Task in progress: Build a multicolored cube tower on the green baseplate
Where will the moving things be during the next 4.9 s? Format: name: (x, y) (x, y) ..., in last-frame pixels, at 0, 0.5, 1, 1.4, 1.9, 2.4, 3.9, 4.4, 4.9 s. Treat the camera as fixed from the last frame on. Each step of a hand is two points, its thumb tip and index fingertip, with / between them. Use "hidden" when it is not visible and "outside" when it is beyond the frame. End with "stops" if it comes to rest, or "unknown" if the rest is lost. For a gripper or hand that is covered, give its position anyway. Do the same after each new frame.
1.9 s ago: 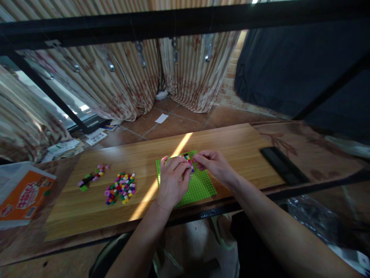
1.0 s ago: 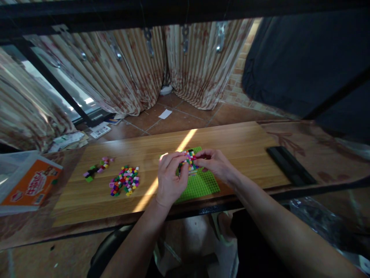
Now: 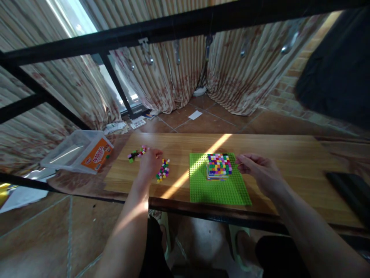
left hand: (160, 156)/(164, 155) (170, 158)/(173, 160) (214, 166)/(219, 165) (225, 169)/(229, 166) (224, 167)/(226, 165) (224, 170)/(229, 169) (223, 167)/(223, 164) (219, 166)/(219, 162) (164, 157)/(167, 156)
right hand: (238, 156)/(238, 161) (236, 156)/(237, 160) (237, 153)/(237, 157) (237, 154)/(236, 157) (237, 153)/(236, 157) (238, 153)/(237, 157) (225, 164)/(223, 157) (226, 162)/(225, 158) (235, 156)/(233, 158)

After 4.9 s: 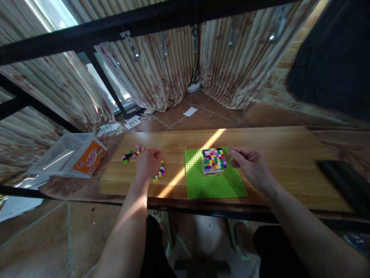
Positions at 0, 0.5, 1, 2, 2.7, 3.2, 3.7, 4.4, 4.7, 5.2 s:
small yellow brick: hidden hidden hidden hidden (204, 165) (212, 170) hidden hidden hidden (228, 163)
small green brick: hidden hidden hidden hidden (202, 171) (211, 176) (201, 163) hidden hidden hidden
left hand: (159, 156)/(162, 155) (160, 163)/(164, 161) (162, 162)/(166, 161) (164, 160)/(168, 160) (204, 168)/(205, 159) (214, 172)/(215, 160) (201, 160)/(201, 153) (193, 156)/(192, 151) stops
right hand: (228, 151)/(227, 154) (223, 153)/(222, 154) (223, 154)/(221, 155) (224, 153)/(221, 154) (218, 170)/(210, 159) (216, 171)/(211, 170) (230, 154)/(228, 157) (228, 166)/(227, 169) (230, 166)/(226, 168) (230, 165)/(226, 162)

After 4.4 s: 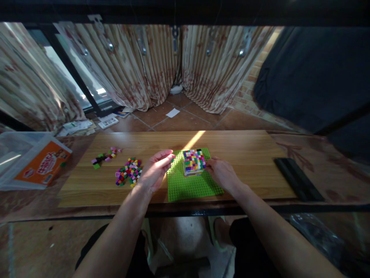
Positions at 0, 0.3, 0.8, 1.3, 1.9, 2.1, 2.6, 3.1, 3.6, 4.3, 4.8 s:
right hand: (207, 167)/(206, 170) (208, 167)/(206, 169) (208, 165)/(205, 163) (207, 167)/(204, 170) (207, 167)/(203, 168) (206, 168)/(203, 169) (208, 167)/(205, 167) (208, 167)/(203, 163) stops

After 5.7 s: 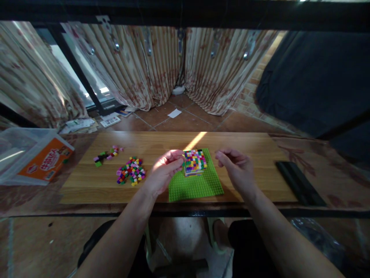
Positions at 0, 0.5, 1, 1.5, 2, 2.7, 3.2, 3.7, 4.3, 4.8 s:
small green brick: (183, 164) (191, 172) (208, 162) (202, 166) (204, 165) hidden hidden hidden hidden hidden
left hand: (184, 160)/(183, 154) (195, 167)/(195, 157) (186, 159)/(184, 156) (196, 166)/(186, 149) (203, 166)/(187, 147) (203, 164)/(190, 152) (199, 158)/(188, 150) (150, 158)/(153, 154) (135, 164)/(138, 160) (144, 165)/(147, 160)
right hand: (216, 156)/(214, 158) (193, 173)/(189, 169) (209, 163)/(206, 163) (204, 169)/(201, 168) (205, 167)/(202, 165) (206, 166)/(203, 162) (207, 162)/(204, 161) (212, 158)/(209, 159) (208, 160)/(205, 161) (208, 159)/(206, 161)

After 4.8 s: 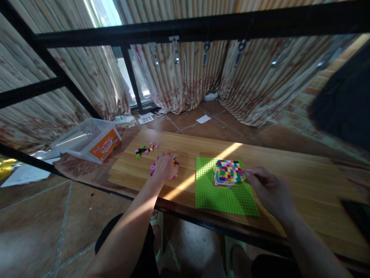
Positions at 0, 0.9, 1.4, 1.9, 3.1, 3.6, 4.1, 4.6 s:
small purple brick: hidden hidden (240, 173) (238, 178) (256, 169) (258, 168) (257, 169) (243, 169)
small red brick: hidden hidden hidden (234, 179) hidden (219, 171) (224, 172) (228, 173)
left hand: (175, 165)/(177, 159) (214, 164)/(215, 164) (241, 174)/(237, 169) (238, 173)/(240, 169) (224, 168)/(222, 169) (222, 175)/(221, 173) (220, 175)/(224, 175) (224, 176)/(228, 175)
right hand: (246, 173)/(242, 175) (251, 169)/(243, 172) (245, 179)/(238, 171) (240, 183)/(237, 178) (256, 173)/(254, 166) (262, 170)/(257, 165) (260, 171)/(257, 165) (244, 175)/(242, 166)

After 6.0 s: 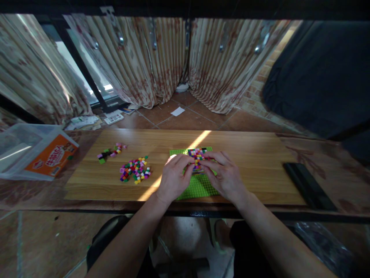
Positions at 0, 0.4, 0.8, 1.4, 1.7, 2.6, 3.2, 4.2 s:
small red brick: (195, 163) (194, 163) (194, 163) (199, 164) (201, 166) (202, 164) hidden hidden
left hand: (194, 165)/(196, 165) (194, 165)/(195, 165) (194, 166)/(196, 166) (198, 168)/(200, 167) (200, 169)/(201, 165) (200, 166)/(199, 156) (194, 169)/(202, 163) (194, 169)/(201, 164)

